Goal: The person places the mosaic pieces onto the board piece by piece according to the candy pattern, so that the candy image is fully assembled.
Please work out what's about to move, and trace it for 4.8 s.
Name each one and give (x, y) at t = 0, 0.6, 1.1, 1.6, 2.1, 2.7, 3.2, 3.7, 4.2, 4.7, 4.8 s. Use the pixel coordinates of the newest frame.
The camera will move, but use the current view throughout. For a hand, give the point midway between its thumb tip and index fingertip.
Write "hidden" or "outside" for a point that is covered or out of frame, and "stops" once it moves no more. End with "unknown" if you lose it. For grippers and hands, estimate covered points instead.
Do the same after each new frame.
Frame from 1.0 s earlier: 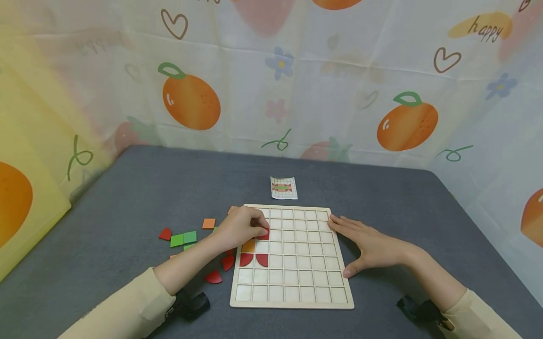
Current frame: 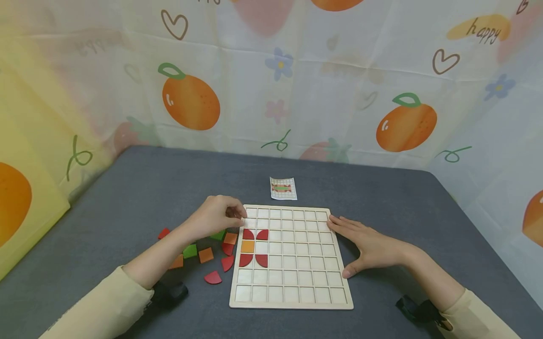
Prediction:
bright green square tile: (218, 235) (218, 235) (218, 233) (218, 233) (220, 231) (237, 232) (255, 236) (263, 245) stops
left hand: (240, 222) (216, 233) (215, 233) (216, 233) (220, 230) (236, 230) (254, 234) (261, 241) stops

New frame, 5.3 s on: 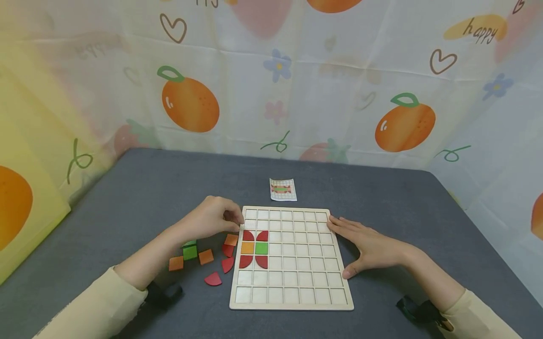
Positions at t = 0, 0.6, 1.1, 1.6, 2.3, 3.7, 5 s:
teal green square tile: (190, 243) (190, 243) (190, 243) (190, 240) (192, 236) (247, 237) (275, 249)
left hand: (235, 228) (193, 233) (188, 239) (187, 240) (188, 236) (243, 234) (272, 247)

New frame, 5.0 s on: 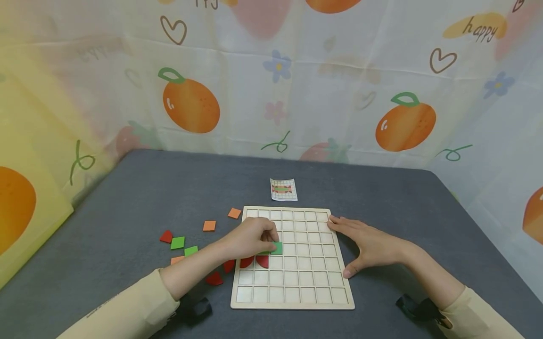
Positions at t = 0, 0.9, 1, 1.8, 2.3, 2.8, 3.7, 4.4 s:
bright green square tile: (177, 243) (177, 243) (177, 243) (177, 243) (177, 243) (177, 243) (182, 239) (198, 237)
left hand: (273, 247) (268, 241) (263, 237) (198, 236) (176, 242) (176, 245) (180, 240) (198, 236)

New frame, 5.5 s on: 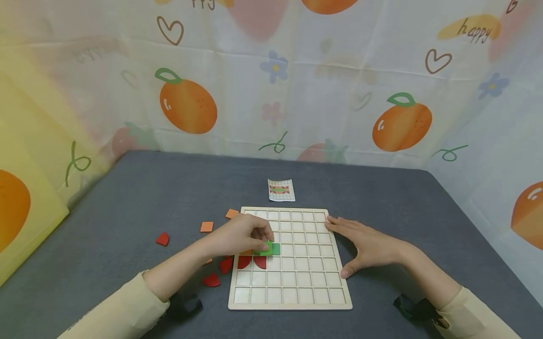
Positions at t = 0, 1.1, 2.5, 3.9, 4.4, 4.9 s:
bright green square tile: (267, 249) (288, 248) stops
left hand: (265, 246) (287, 246) (244, 230) (188, 254) (185, 254) (191, 250)

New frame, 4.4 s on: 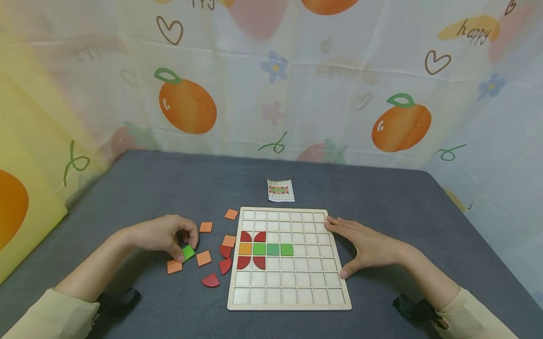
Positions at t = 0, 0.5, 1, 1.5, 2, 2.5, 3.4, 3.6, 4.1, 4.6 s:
bright green square tile: (188, 252) (194, 249) (215, 242) (241, 246) (269, 245) (300, 248) stops
left hand: (184, 255) (190, 250) (213, 244) (239, 246) (267, 241) (299, 243) (298, 248) (297, 248) (282, 231) (248, 225)

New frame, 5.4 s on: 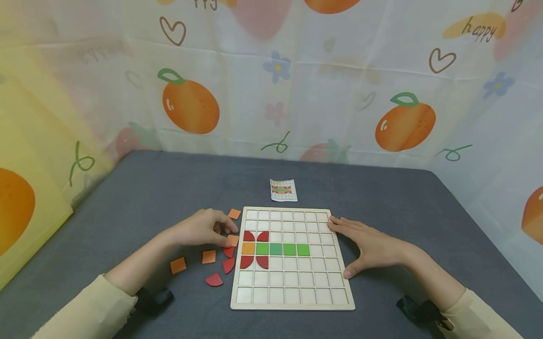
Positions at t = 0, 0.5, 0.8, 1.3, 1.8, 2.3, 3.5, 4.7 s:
orange square tile: (232, 241) (232, 241) (231, 240) (232, 240) (234, 234) (249, 234) (276, 263) (276, 263)
left hand: (230, 238) (228, 240) (228, 240) (228, 238) (232, 231) (248, 232) (275, 259) (268, 240)

